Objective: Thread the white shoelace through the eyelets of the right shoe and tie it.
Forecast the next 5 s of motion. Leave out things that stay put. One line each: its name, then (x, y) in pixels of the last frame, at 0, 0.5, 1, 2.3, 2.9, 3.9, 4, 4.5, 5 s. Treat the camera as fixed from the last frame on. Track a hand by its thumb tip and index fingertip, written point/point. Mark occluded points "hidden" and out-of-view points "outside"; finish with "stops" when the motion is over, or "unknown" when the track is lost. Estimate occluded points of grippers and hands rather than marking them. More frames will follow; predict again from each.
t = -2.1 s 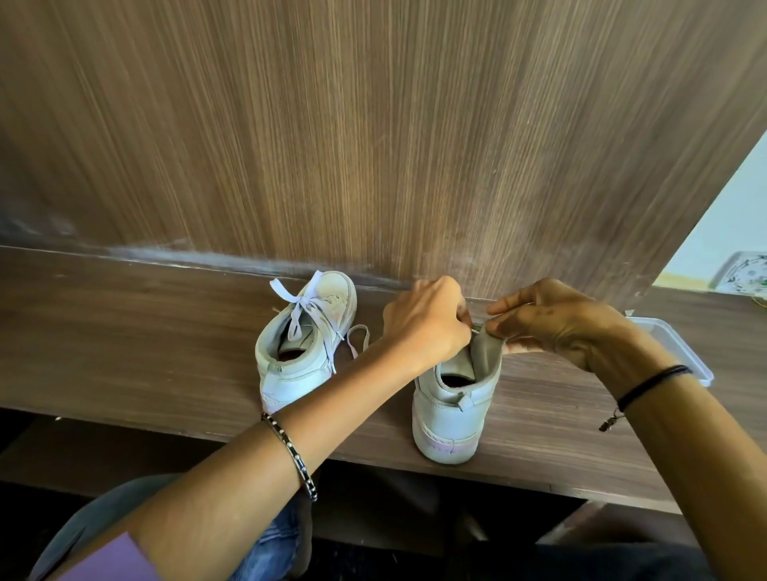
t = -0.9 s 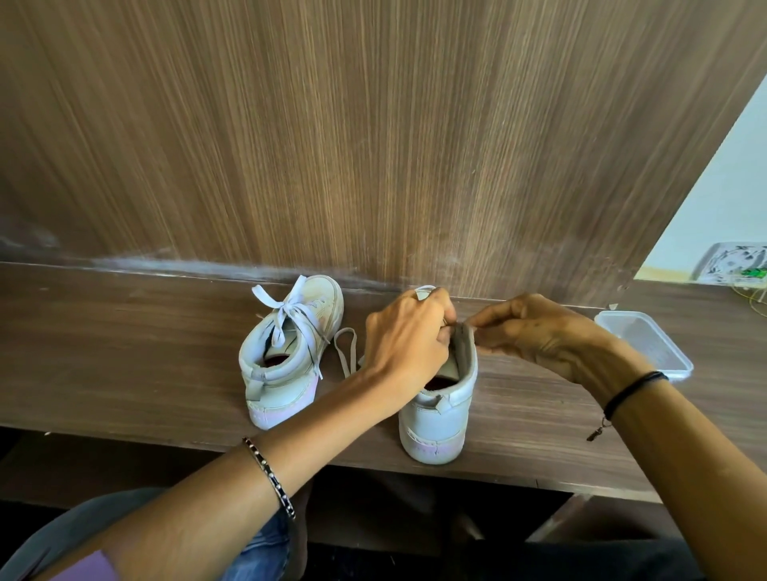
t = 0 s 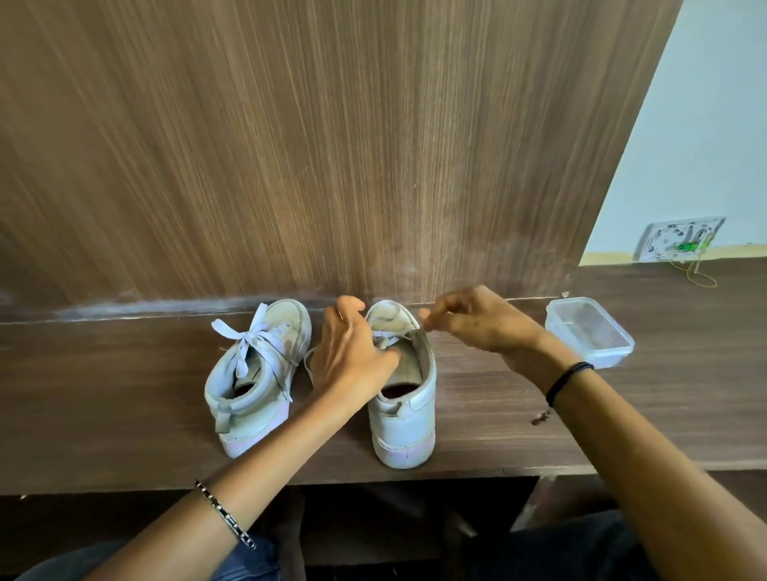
white shoelace: (401, 326) (404, 327) (446, 346) (405, 337) (442, 357) (402, 337) (402, 336) (400, 334) (403, 304)
left hand: (395, 345)/(361, 305) (397, 346)/(361, 306) (412, 347)/(384, 336) (385, 331)/(384, 335) (408, 342)/(389, 350) (385, 327)/(382, 340) (386, 329)/(376, 352) (375, 336)/(371, 352) (422, 264)/(418, 284)
right hand: (417, 310)/(432, 337) (424, 322)/(440, 348) (455, 293)/(461, 302) (424, 323)/(413, 326) (424, 338)/(408, 333) (423, 326)/(424, 344) (424, 327)/(425, 343) (424, 319)/(434, 339) (416, 227)/(429, 279)

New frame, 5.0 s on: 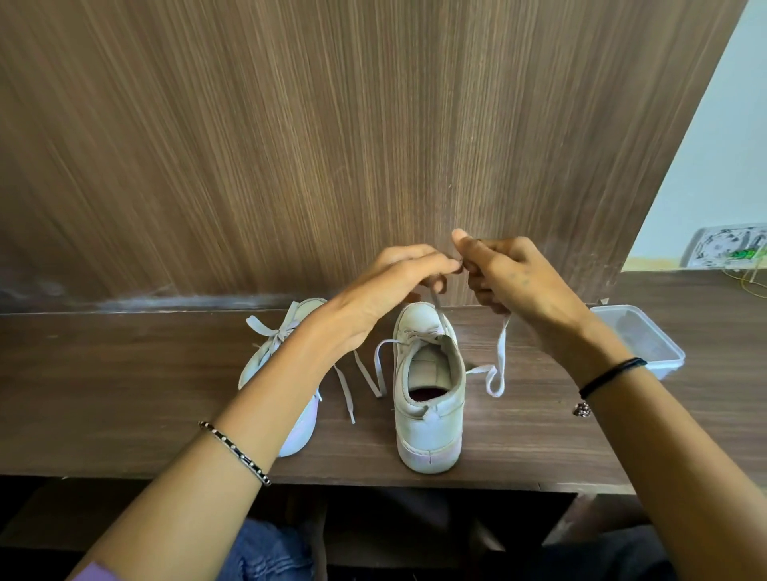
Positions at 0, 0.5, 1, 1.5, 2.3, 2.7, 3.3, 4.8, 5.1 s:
white shoelace: (439, 307) (420, 250) (435, 287) (418, 333) (409, 334) (413, 345) (410, 346) (371, 320) (388, 345)
left hand: (460, 266)/(454, 287) (383, 237)/(387, 258) (427, 275)/(425, 302) (401, 286)/(403, 282) (411, 349)/(398, 367) (396, 348)/(400, 355) (405, 349)/(405, 356) (313, 238)/(314, 253) (409, 344)/(401, 336)
right hand: (454, 228)/(467, 282) (483, 229)/(475, 256) (455, 278)/(457, 293) (464, 277)/(445, 263) (418, 333)/(414, 333) (422, 346)/(423, 350) (412, 348)/(416, 349) (439, 366)/(450, 346) (439, 366)/(450, 346)

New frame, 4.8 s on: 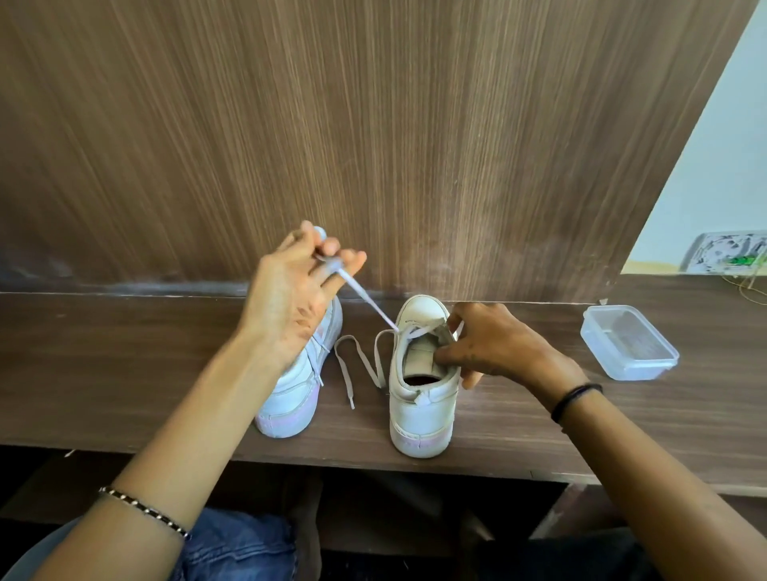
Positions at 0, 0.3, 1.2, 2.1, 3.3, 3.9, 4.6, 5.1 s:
white shoelace: (374, 307) (390, 333) (402, 338) (380, 353) (389, 337) (387, 369) (409, 334) (375, 375)
left hand: (321, 225)/(322, 240) (410, 333)/(402, 325) (396, 336)/(409, 324) (398, 325)/(394, 351) (394, 334)/(404, 330) (403, 325)/(398, 348) (392, 327)/(395, 343) (390, 351)/(396, 355)
right hand: (438, 356)/(449, 338) (438, 356)/(450, 338) (427, 340)/(428, 313) (417, 339)/(415, 329) (418, 345)/(415, 331) (412, 336)/(422, 349) (433, 346)/(437, 318) (423, 332)/(415, 325)

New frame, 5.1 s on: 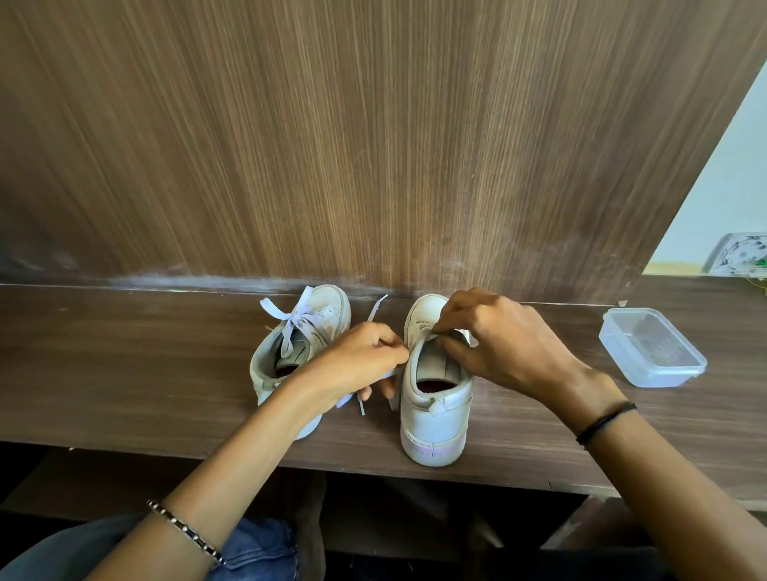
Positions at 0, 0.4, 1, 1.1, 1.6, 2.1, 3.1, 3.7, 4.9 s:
white shoelace: (386, 377) (399, 379) (392, 356) (396, 354) (396, 351) (404, 321) (377, 274) (394, 386) (439, 327)
left hand: (402, 353)/(408, 357) (402, 360)/(409, 364) (418, 329)/(410, 341) (413, 334)/(413, 346) (404, 330)/(404, 318) (403, 260)/(414, 251) (339, 234)/(346, 218) (460, 260)/(457, 284) (446, 324)/(445, 334)
right hand: (437, 334)/(428, 326) (453, 343)/(434, 324) (450, 342)/(441, 320) (448, 341)/(439, 320) (445, 338)/(438, 319) (429, 325)/(419, 292) (410, 286)/(415, 297) (440, 286)/(432, 289) (462, 333)/(465, 347)

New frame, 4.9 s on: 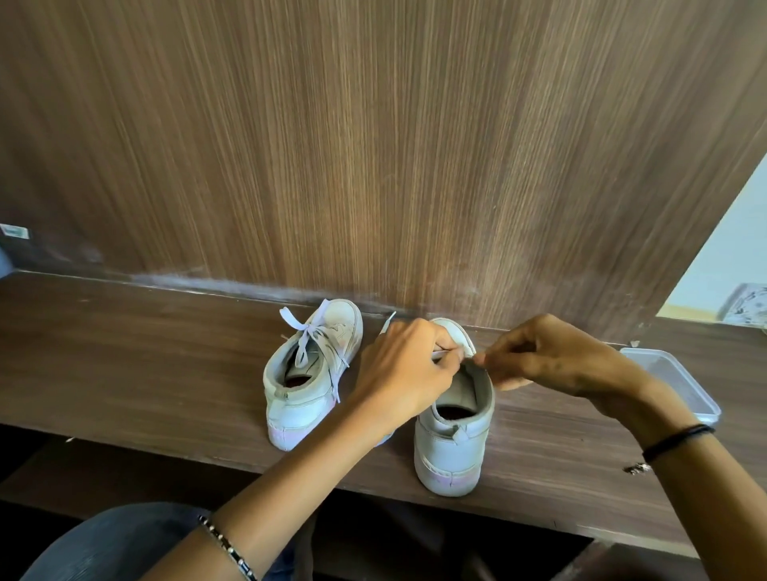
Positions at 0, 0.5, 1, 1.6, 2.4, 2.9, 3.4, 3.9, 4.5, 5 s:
white shoelace: (453, 351) (452, 361) (458, 363) (472, 356) (500, 337) (448, 365) (486, 358) (458, 359) stops
left hand: (461, 348)/(458, 358) (461, 352)/(459, 355) (472, 353)/(464, 353) (475, 368)/(466, 362) (473, 395)/(431, 353) (460, 402)/(441, 379) (446, 356)/(436, 369) (435, 351)/(430, 370) (435, 355)/(433, 366) (436, 356)/(421, 373)
right hand: (477, 359)/(478, 373) (486, 356)/(496, 387) (478, 352)/(484, 381) (489, 356)/(487, 367) (551, 266)/(540, 301) (467, 349)/(494, 376) (525, 323)/(519, 327) (483, 359)/(473, 359) (487, 362)/(487, 379) (482, 363)/(480, 364)

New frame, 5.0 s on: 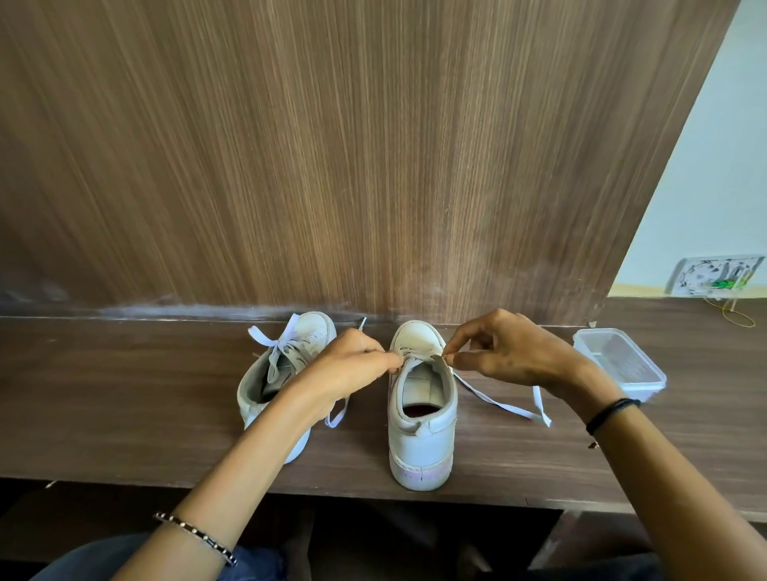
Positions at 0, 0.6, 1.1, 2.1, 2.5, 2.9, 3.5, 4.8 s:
white shoelace: (422, 357) (428, 356) (438, 365) (419, 361) (423, 360) (427, 360) stops
left hand: (402, 356)/(390, 374) (407, 352)/(412, 355) (416, 350)/(417, 368) (402, 365)/(415, 356) (412, 359)/(414, 360) (420, 355)/(427, 354) (430, 355)/(426, 352) (427, 357)/(428, 349)
right hand: (446, 358)/(444, 359) (442, 348)/(455, 363) (445, 356)/(437, 363) (447, 358)/(450, 366) (442, 349)/(458, 373) (443, 363)/(430, 355) (441, 351)/(441, 360) (443, 356)/(451, 366)

